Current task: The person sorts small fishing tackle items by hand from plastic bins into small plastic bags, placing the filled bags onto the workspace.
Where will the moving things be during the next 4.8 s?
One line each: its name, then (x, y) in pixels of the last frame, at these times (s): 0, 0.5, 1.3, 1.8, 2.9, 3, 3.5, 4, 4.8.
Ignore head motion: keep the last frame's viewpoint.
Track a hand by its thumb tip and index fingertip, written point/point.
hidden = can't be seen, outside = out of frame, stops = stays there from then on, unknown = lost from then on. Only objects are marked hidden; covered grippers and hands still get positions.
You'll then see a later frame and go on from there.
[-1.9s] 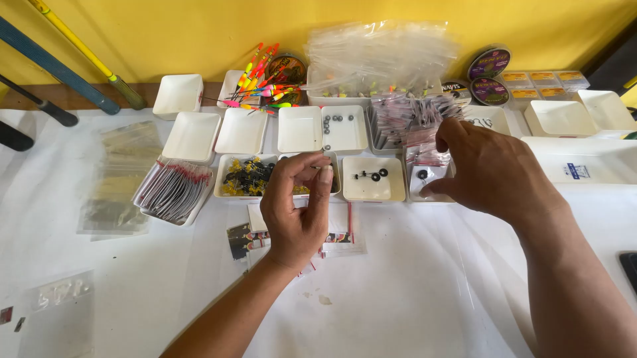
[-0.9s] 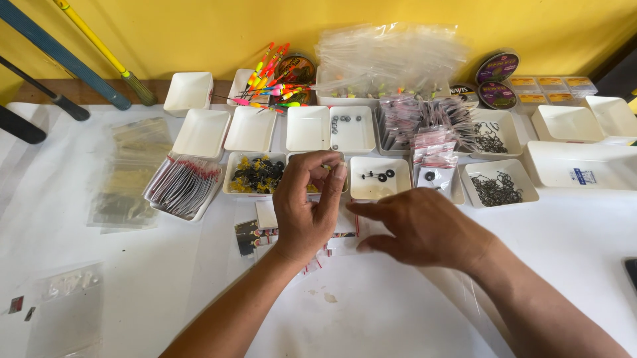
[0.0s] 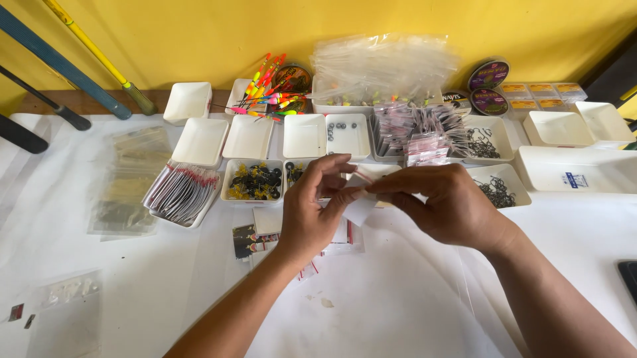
small zip bag with white card and red seal: (358, 202) (364, 200) (372, 203) (381, 215) (367, 202) (366, 202) (377, 203) (342, 186) (338, 184)
left hand: (356, 186)/(347, 156) (360, 191)/(362, 174) (359, 203)/(373, 207) (371, 209)/(380, 219) (378, 213)/(374, 181) (375, 211)/(375, 182) (384, 218)/(385, 186) (359, 192)/(351, 162) (355, 189)/(344, 160)
right hand: (387, 194)/(371, 189) (391, 190)/(385, 188) (385, 207)/(389, 210) (387, 215)/(382, 207) (381, 202)/(381, 178) (382, 201)/(380, 182) (382, 203)/(381, 177) (395, 176)/(402, 153) (382, 185)/(382, 178)

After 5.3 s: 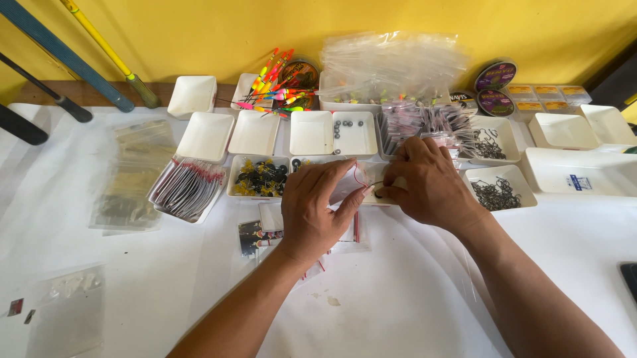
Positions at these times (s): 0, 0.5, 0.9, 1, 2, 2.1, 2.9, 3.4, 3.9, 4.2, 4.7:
small zip bag with white card and red seal: (349, 184) (350, 182) (351, 182) (352, 183) (356, 184) (357, 183) (373, 193) (360, 186) (366, 190) (422, 160) (448, 180)
black round sinker rig: (390, 176) (390, 173) (390, 171) (389, 169) (388, 164) (392, 159) (377, 189) (361, 183) (361, 186) (425, 154) (442, 179)
left hand: (366, 190)/(356, 160) (367, 188)/(357, 161) (366, 188)/(356, 161) (367, 188)/(355, 161) (368, 191)/(359, 163) (369, 191)/(359, 164) (382, 201)/(371, 174) (376, 193)/(355, 166) (372, 200)/(360, 172) (375, 198)/(355, 166) (326, 177)/(338, 164)
right hand: (386, 188)/(388, 184) (381, 193)/(380, 189) (402, 176)/(399, 169) (404, 174)/(401, 168) (410, 168)/(405, 160) (419, 162)/(410, 155) (385, 195)/(394, 163) (392, 171)/(398, 151) (364, 199)/(381, 163) (437, 154)/(441, 142) (452, 171)/(448, 164)

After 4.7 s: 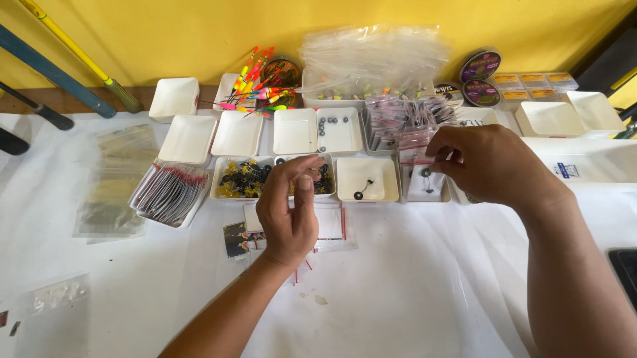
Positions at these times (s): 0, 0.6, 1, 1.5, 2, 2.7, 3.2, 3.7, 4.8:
small zip bag with white card and red seal: (425, 176) (419, 159) stops
small zip bag with white card and red seal: (331, 223) (331, 223) (331, 225) (350, 194) (361, 187) (375, 228) (378, 232) (367, 234) (373, 201)
left hand: (303, 177)/(316, 163) (293, 172)/(306, 154) (308, 175)/(316, 157) (353, 192)/(352, 179) (352, 186)/(336, 156) (372, 215)/(383, 224) (376, 218)/(379, 222) (360, 212)/(376, 219) (376, 215)/(376, 176)
right hand: (437, 164)/(433, 157) (355, 227)/(345, 210) (352, 231)/(347, 212) (377, 195)/(377, 190) (381, 198)/(386, 200) (385, 236)/(391, 237) (390, 211)/(390, 216) (383, 214)/(380, 214) (383, 198)/(382, 203)

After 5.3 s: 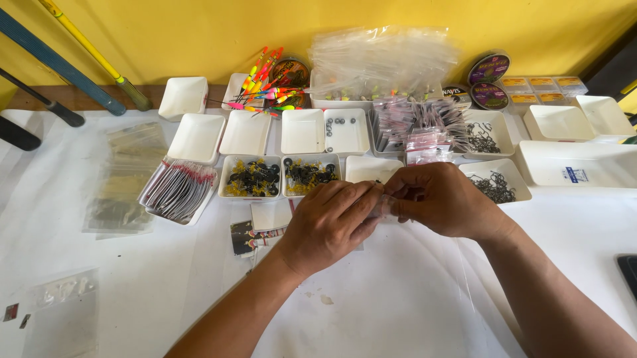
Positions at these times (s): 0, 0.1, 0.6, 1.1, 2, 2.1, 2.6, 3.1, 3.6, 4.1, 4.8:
small zip bag with white card and red seal: (383, 206) (375, 202) (339, 180) (336, 177) (350, 186) (353, 189) (354, 188) (360, 193) (360, 193) (354, 191) (351, 190)
black round sinker rig: (370, 188) (370, 188) (370, 188) (370, 188) (415, 147) (421, 157) (398, 167) (379, 179) (371, 182) (366, 186) (354, 188)
left hand: (381, 214)/(384, 189) (379, 212)/(380, 185) (352, 185)/(343, 156) (352, 184)/(340, 157) (362, 195)/(355, 167) (365, 198)/(358, 170) (367, 197)/(356, 167) (376, 203)/(361, 174) (373, 201)/(361, 173) (370, 198)/(357, 168) (369, 198)/(354, 166)
right hand: (388, 207)/(385, 205) (384, 205)/(384, 201) (405, 176)/(404, 166) (374, 191)/(366, 184) (418, 149)/(419, 137) (419, 155)/(422, 143) (404, 166)/(411, 154) (384, 181)/(392, 172) (378, 186)/(379, 176) (383, 181)/(382, 169) (378, 192)/(387, 165)

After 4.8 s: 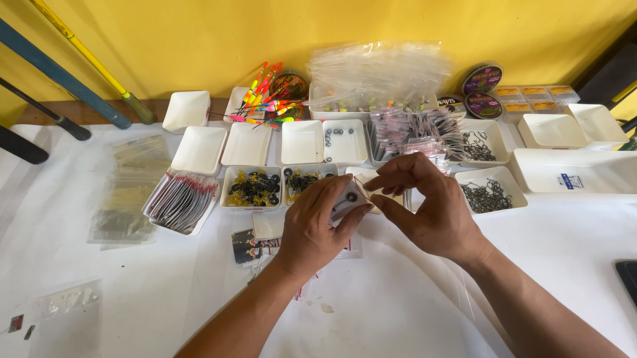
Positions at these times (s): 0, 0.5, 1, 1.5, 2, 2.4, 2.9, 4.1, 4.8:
small zip bag with white card and red seal: (349, 199) (350, 201) (447, 155) (431, 186) stops
small zip bag with white card and red seal: hidden hidden (342, 223) (342, 223) (342, 223) (342, 223) (342, 223) (342, 223) (338, 237)
black round sinker rig: (351, 197) (354, 198) (461, 150) (434, 184) stops
left hand: (367, 207)/(352, 175) (368, 209)/(354, 175) (333, 186)/(331, 168) (342, 187)/(339, 175) (362, 199)/(355, 181) (365, 201)/(359, 184) (360, 200)/(356, 184) (333, 175)/(334, 168) (333, 224)/(326, 207)
right hand: (376, 200)/(383, 174) (368, 210)/(378, 172) (467, 147)/(465, 141) (437, 197)/(431, 156) (423, 203)/(423, 139) (420, 198)/(417, 134) (433, 194)/(458, 164) (421, 194)/(431, 165) (358, 272)/(348, 237)

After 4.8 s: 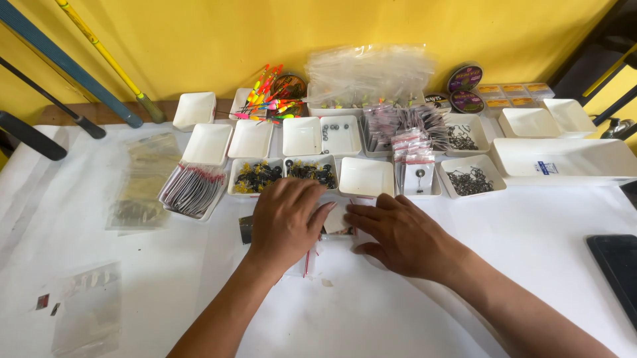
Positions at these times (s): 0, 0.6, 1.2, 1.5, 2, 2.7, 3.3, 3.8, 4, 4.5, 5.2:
small zip bag with white card and red seal: (336, 220) (347, 226) (347, 226) (347, 226) (347, 226) (347, 226) (356, 223) (366, 201) (363, 202) (369, 203) (364, 199)
white tray of black and yellow tackle: (310, 174) (310, 174) (320, 167) (333, 151) (357, 151) (367, 174) stops
shallow white plastic tray: (366, 178) (366, 178) (368, 175) (350, 177) (309, 168) stops
left hand: (332, 205)/(325, 191) (313, 195)/(316, 188) (307, 182)/(315, 183) (322, 165)/(329, 167) (348, 162)/(354, 166) (364, 178)/(363, 181) (359, 198)/(360, 183) (352, 204)/(360, 187) (353, 201)/(357, 178) (390, 237)/(362, 224) (367, 216)/(367, 215)
right hand: (355, 249)/(346, 220) (371, 213)/(369, 203) (384, 194)/(382, 195) (362, 191)/(356, 196) (350, 221)/(341, 212) (396, 219)/(392, 213) (355, 233)/(361, 208) (386, 208)/(381, 190) (385, 209)/(384, 186) (376, 215)/(386, 190) (379, 212)/(383, 189)

